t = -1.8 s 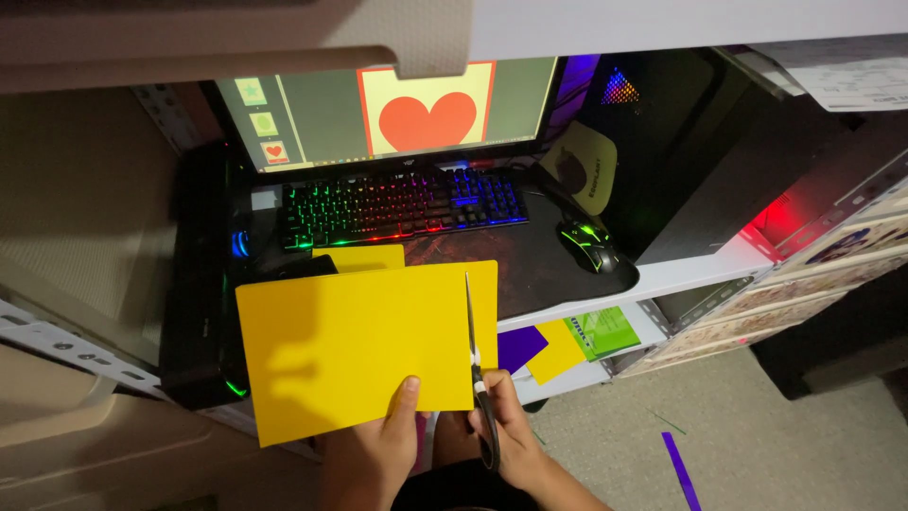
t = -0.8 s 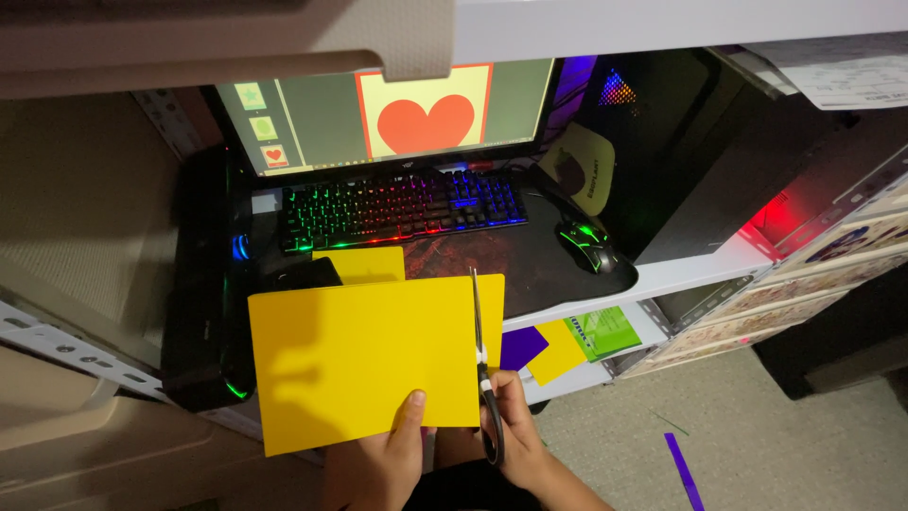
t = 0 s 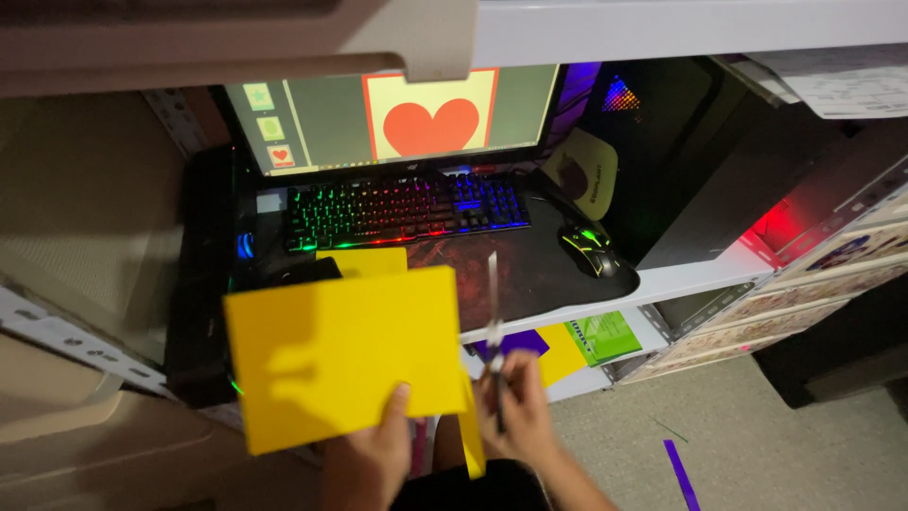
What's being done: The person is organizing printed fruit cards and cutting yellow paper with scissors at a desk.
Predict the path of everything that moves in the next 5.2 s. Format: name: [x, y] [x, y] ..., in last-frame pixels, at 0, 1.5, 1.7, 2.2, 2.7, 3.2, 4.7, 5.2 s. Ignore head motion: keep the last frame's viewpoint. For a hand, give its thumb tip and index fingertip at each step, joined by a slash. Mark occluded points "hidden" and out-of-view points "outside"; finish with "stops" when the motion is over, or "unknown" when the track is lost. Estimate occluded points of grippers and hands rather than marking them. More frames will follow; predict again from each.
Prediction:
folded yellow paper: [348, 358] hidden hidden [328, 284] [320, 258] [353, 284] [394, 332] [383, 335]
black and white scissors: [495, 355] [507, 288] stops
black corner punch: hidden outside outside outside [573, 214] [500, 353] [514, 361] [503, 357]
right hand: [494, 378]/[504, 375] [905, 229]/outside [870, 75]/outside outside [788, 33]/[772, 15] [520, 327]/[484, 327] [526, 357]/[510, 348] [509, 357]/[508, 332]

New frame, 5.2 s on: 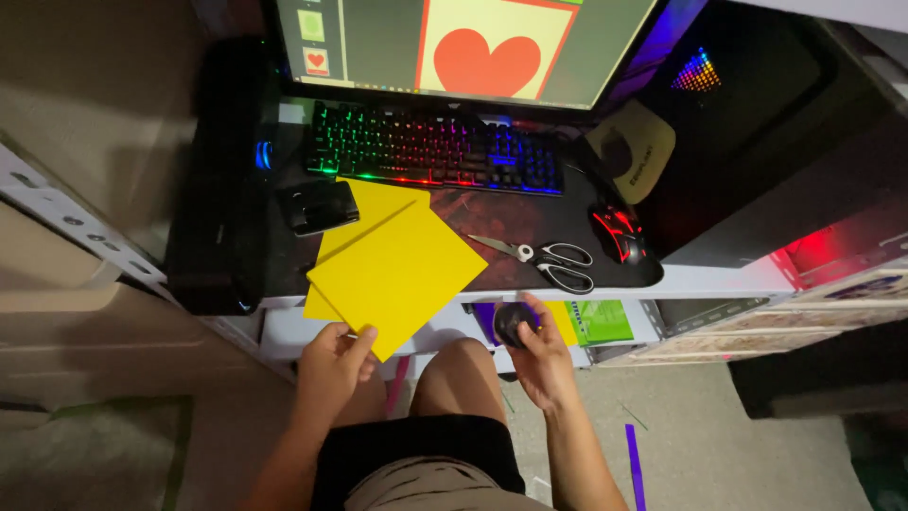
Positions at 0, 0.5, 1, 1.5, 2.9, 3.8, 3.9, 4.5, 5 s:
folded yellow paper: [397, 278] [385, 294] [379, 313] [394, 308] [415, 316] [400, 302] [398, 301] [404, 315] [414, 316]
black corner punch: [515, 324] [513, 331] [517, 324] [519, 322] [527, 324] [540, 326] [529, 329] [521, 336] [535, 340]
left hand: [371, 330]/[366, 338] [348, 332]/[345, 321] [350, 360]/[345, 335] [358, 349]/[361, 323] [386, 372]/[390, 346] [363, 348]/[369, 326] [360, 349]/[365, 328] [363, 361]/[368, 339] [376, 372]/[382, 334]
right hand: [522, 325]/[523, 300] [525, 335]/[519, 323] [531, 329]/[529, 320] [531, 323]/[524, 309] [533, 331]/[533, 309] [553, 329]/[545, 317] [543, 331]/[536, 321] [534, 338]/[522, 324] [546, 352]/[546, 320]

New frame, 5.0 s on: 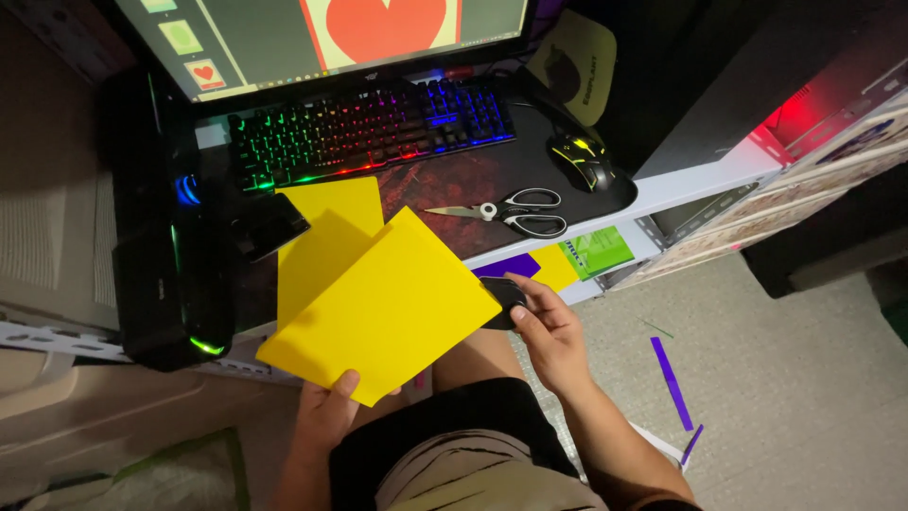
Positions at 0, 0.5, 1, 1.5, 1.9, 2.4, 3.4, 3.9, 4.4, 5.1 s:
folded yellow paper: [382, 308] [394, 331] [399, 335] [393, 334] [403, 334] [418, 359] [422, 363] [426, 361] [430, 361] [394, 258]
black corner punch: [502, 301] [503, 305] [503, 301] [501, 302] [509, 302] [513, 285] [509, 303] [502, 302] [514, 255] hidden
left hand: [357, 374]/[357, 334] [358, 388]/[357, 340] [364, 384]/[362, 337] [364, 379]/[361, 336] [367, 377]/[374, 344] [362, 389]/[369, 353] [358, 382]/[361, 345] [362, 378]/[367, 346] [364, 378]/[368, 345] [325, 290]/[327, 273]
right hand: [515, 311]/[510, 277] [519, 313]/[512, 278] [516, 310]/[510, 280] [516, 307]/[505, 285] [525, 302]/[509, 281] [533, 287]/[523, 259] [516, 300]/[501, 278] [512, 296]/[498, 280] [525, 256]/[516, 240] [441, 261]/[435, 248]

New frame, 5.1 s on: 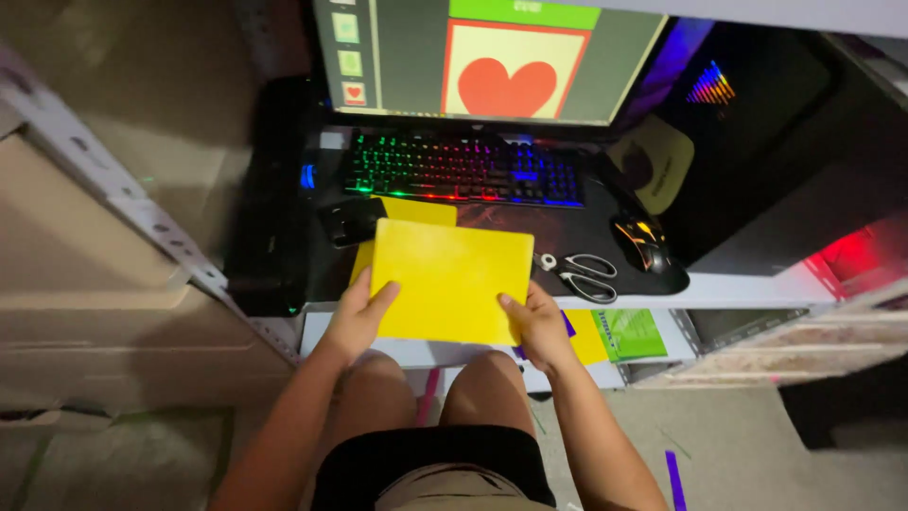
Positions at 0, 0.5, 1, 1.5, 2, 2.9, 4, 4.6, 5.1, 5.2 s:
folded yellow paper: [451, 281] [477, 274] [515, 375] [665, 387] [616, 331] [602, 329] stops
stack of eggplant picture cards: [651, 162] [651, 162] [651, 162] [651, 162] [651, 162] [651, 162] [635, 145] [648, 139] [482, 298] [459, 312]
flat yellow paper sheet: [411, 213] [411, 213] [411, 213] [411, 213] [411, 213] [429, 262] [415, 260] [415, 255] [405, 275] [405, 275]
left hand: [396, 286]/[398, 274] [412, 270]/[409, 263] [449, 380]/[453, 346] [439, 413]/[437, 384] [407, 351]/[399, 321] [382, 315]/[392, 287] [382, 312]/[389, 284] [372, 312]/[387, 278] [429, 319]/[399, 269] [420, 311]/[392, 267]
right hand: [500, 291]/[495, 279] [513, 291]/[516, 280] [558, 390]/[544, 367] [665, 411]/[677, 403] [616, 347]/[617, 344] [628, 276]/[629, 278] [669, 157]/[686, 126] [668, 159]/[675, 160] [520, 340]/[529, 325] [494, 360]/[501, 340]

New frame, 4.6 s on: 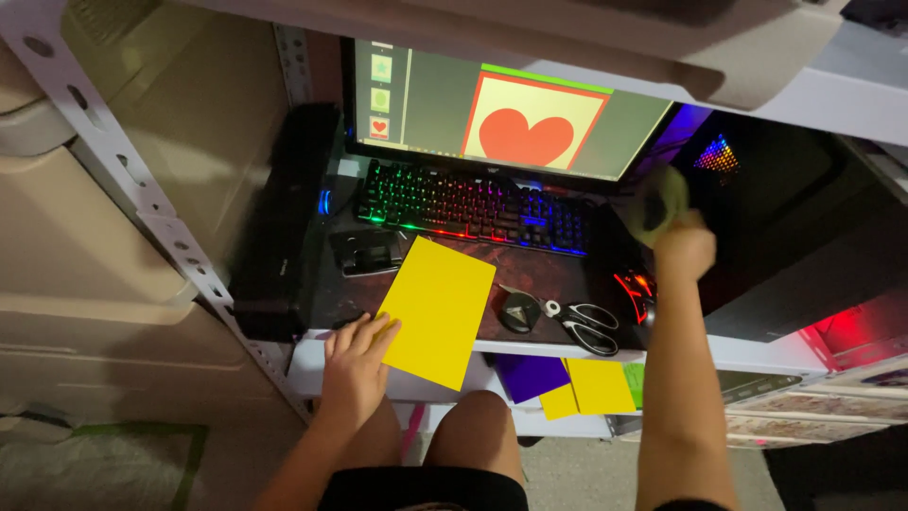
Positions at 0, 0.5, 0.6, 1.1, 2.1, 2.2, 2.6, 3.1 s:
stack of eggplant picture cards: [657, 206] [489, 350] [465, 363] [461, 318] [456, 304] [453, 306] [458, 322] [461, 343]
flat yellow paper sheet: [436, 311] [438, 345] stops
left hand: [377, 355]/[396, 323] [438, 371]/[411, 317] [430, 363]/[405, 314] [411, 315]/[383, 296] [422, 310]/[405, 280] [415, 307]/[402, 281] [409, 316]/[404, 283] [455, 363]/[459, 315]
right hand: [676, 227]/[681, 229] [523, 396]/[533, 381] [497, 416]/[503, 394] [489, 358]/[502, 343] [466, 319]/[479, 304] [467, 316]/[480, 306] [492, 339]/[492, 333] [490, 374]/[486, 349]

